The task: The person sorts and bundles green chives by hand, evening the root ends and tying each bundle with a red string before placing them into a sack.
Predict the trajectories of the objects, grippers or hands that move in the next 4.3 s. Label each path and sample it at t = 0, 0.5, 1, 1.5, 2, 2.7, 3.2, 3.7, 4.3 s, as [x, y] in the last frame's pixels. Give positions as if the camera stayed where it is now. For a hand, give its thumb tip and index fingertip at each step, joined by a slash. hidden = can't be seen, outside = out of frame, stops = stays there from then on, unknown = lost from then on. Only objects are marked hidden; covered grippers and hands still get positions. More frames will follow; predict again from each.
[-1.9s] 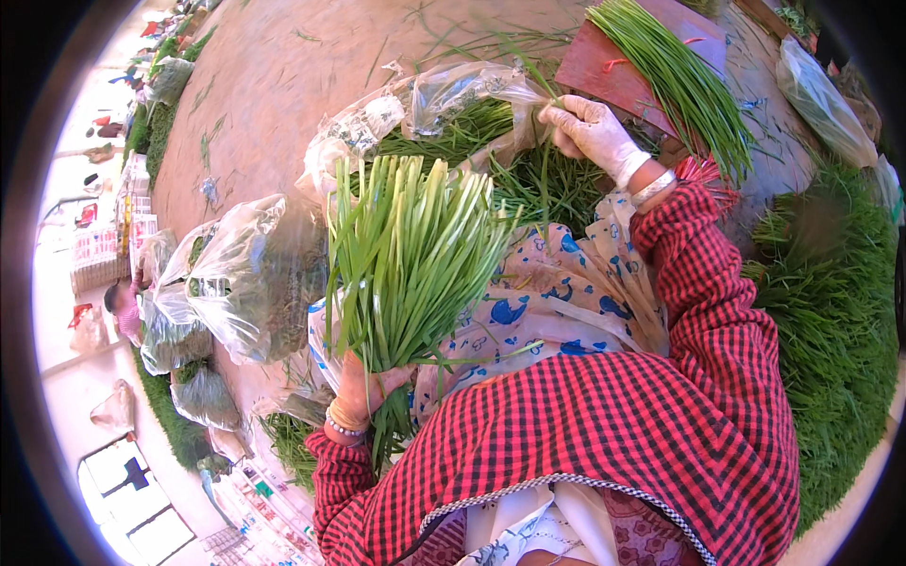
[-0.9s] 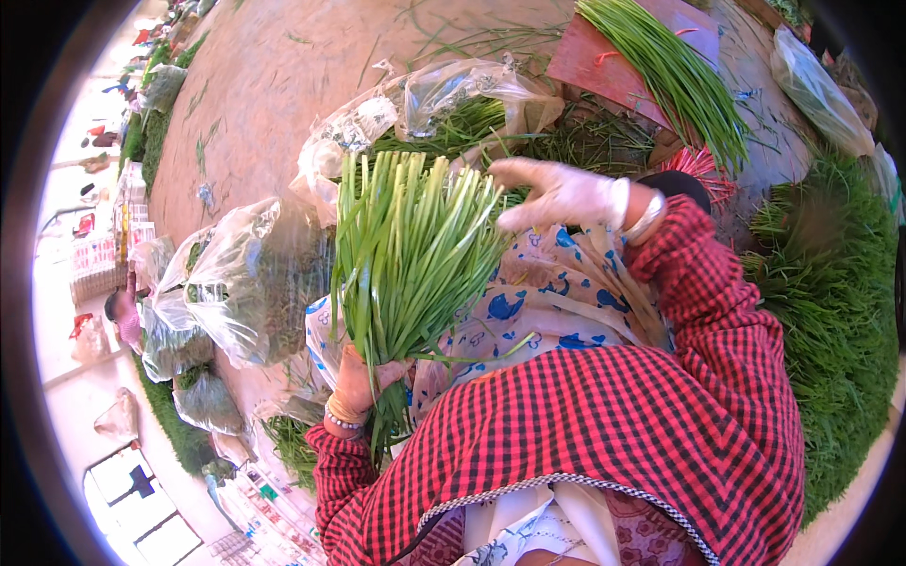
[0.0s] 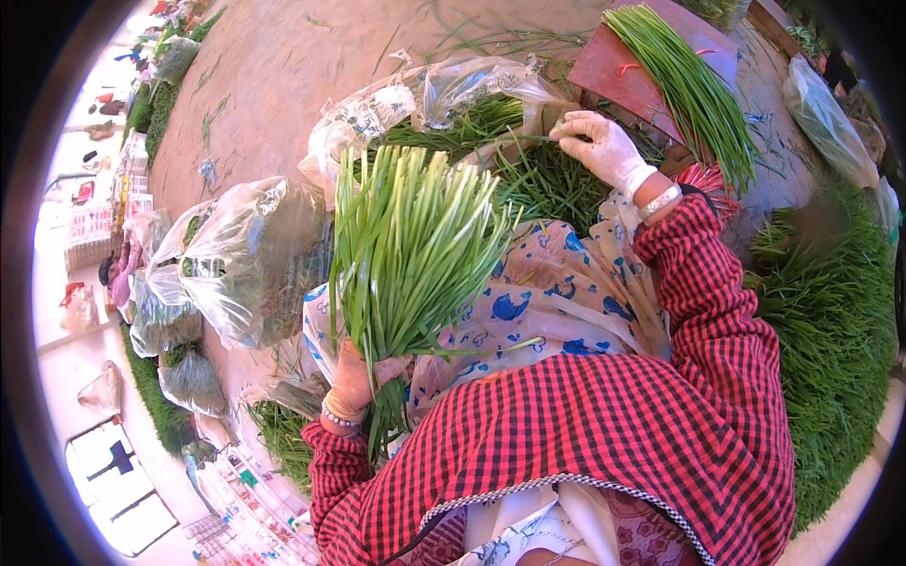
bunch of green chives: [405, 266] [405, 265] [410, 264] [436, 295] [403, 268] [435, 292] [426, 282] [427, 295] [409, 303]
left hand: [410, 353]/[405, 323] [409, 361]/[405, 321] [407, 352]/[407, 326] [425, 344]/[418, 305] [369, 327]/[362, 268] [369, 328]/[377, 291] [361, 327]/[369, 294] [362, 336]/[369, 303] [346, 336]/[359, 308]
right hand: [556, 147]/[556, 133] [537, 147]/[539, 153] [561, 160]/[561, 166] [413, 256]/[403, 233] [548, 147]/[552, 109] [465, 179]/[474, 205] [551, 183]/[543, 148] [496, 173]/[497, 183] [528, 175]/[524, 190]

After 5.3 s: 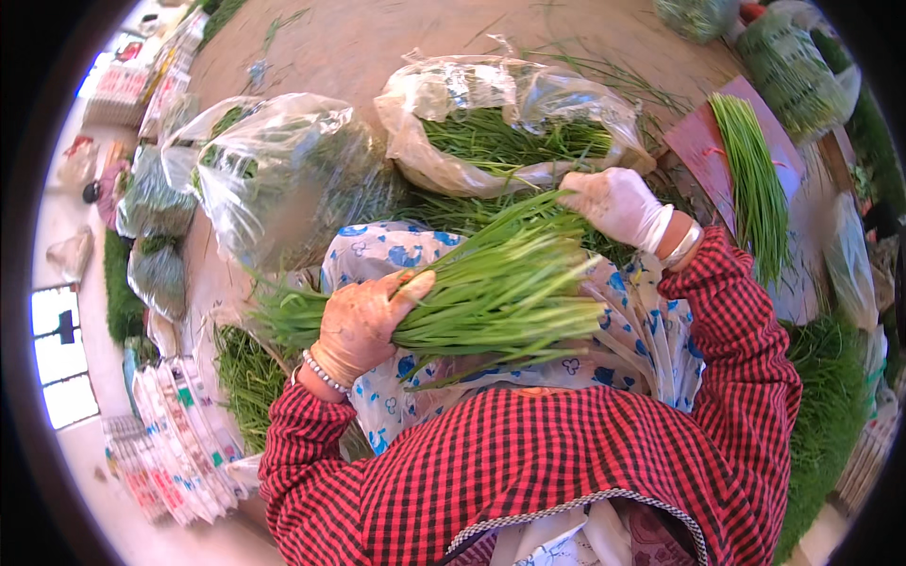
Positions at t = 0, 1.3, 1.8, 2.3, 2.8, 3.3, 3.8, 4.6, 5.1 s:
bunch of green chives: [474, 294] [466, 265] [448, 258] [457, 254] [463, 262] [466, 267] [465, 262] [416, 240] [438, 199]
left hand: [412, 321]/[433, 275] [416, 366]/[430, 311] [422, 365]/[436, 314] [422, 356]/[438, 304] [434, 361]/[443, 313] [440, 362]/[448, 316] [438, 360]/[447, 313] [382, 338]/[407, 307] [446, 292]/[447, 252]
right hand: [560, 196]/[564, 190] [565, 157]/[561, 167] [511, 242]/[539, 217] [587, 180]/[589, 184] [522, 199]/[521, 172] [557, 203]/[543, 207] [554, 196]/[549, 149] [679, 176]/[676, 181] [558, 214]/[507, 173]

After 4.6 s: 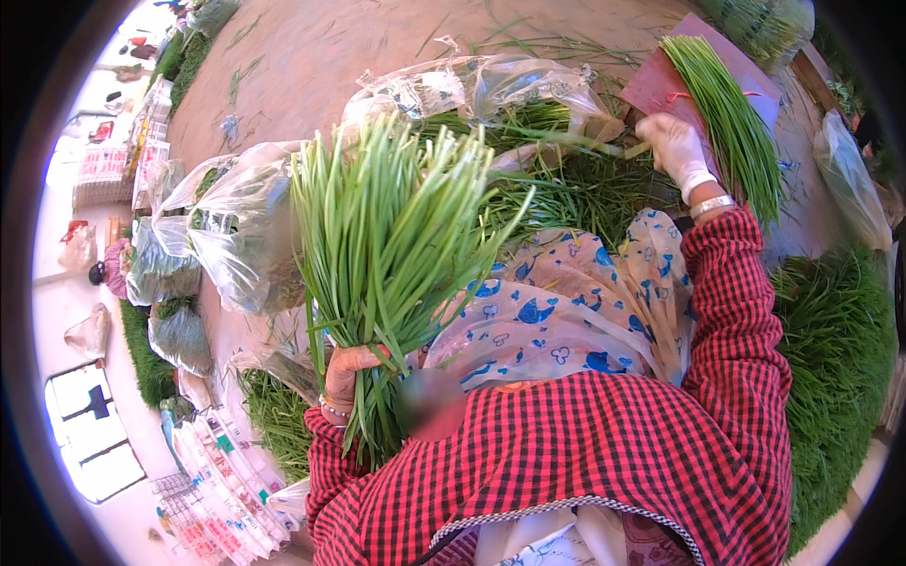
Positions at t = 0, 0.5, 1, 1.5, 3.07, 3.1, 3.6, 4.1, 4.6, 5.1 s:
bunch of green chives: [385, 262] [388, 220] [565, 134] [534, 222] [511, 289] [510, 289] [519, 287] [520, 295] [506, 300] [500, 302]
left hand: [372, 360]/[393, 326] [416, 305]/[410, 267] [592, 252]/[538, 148] [468, 206]/[487, 154] [472, 233]/[514, 154] [464, 233]/[505, 155] [494, 232]/[526, 174] [506, 242]/[541, 173] [482, 274]/[536, 156] [454, 292]/[496, 130]
right hand: [635, 128]/[636, 134] [490, 205]/[446, 177] [556, 130]/[534, 107] [532, 264]/[547, 169] outside outside [442, 88]/[444, 108] [431, 185]/[434, 172] [405, 139]/[435, 144] outside

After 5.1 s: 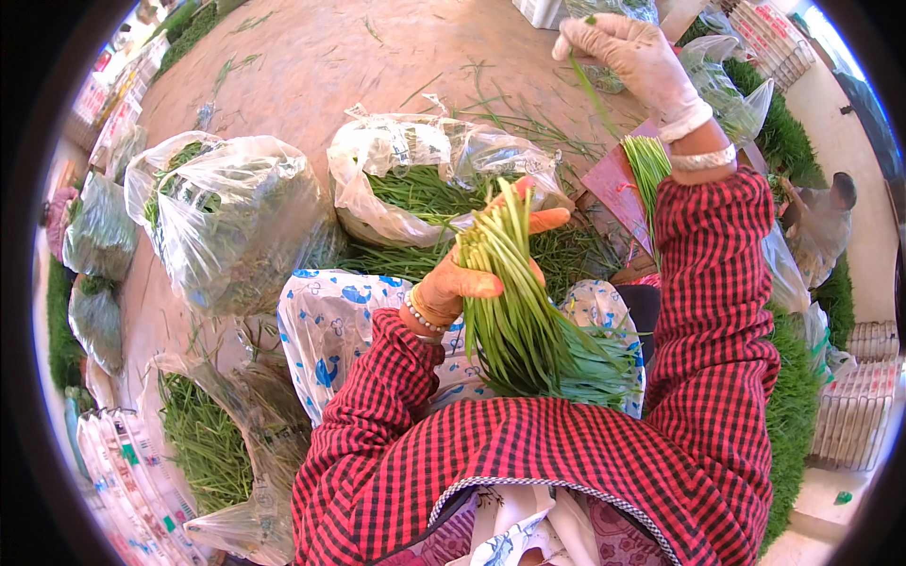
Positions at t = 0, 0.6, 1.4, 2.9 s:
bunch of green chives: [518, 311] [523, 313] [384, 208] [581, 248]
left hand: [499, 290]/[529, 182] [478, 260]/[505, 216] [330, 124]/[329, 86] [555, 116]/[559, 113]
right hand: [568, 37]/[556, 52] [458, 239]/[445, 218] [544, 221]/[541, 193] [592, 241]/[551, 201]

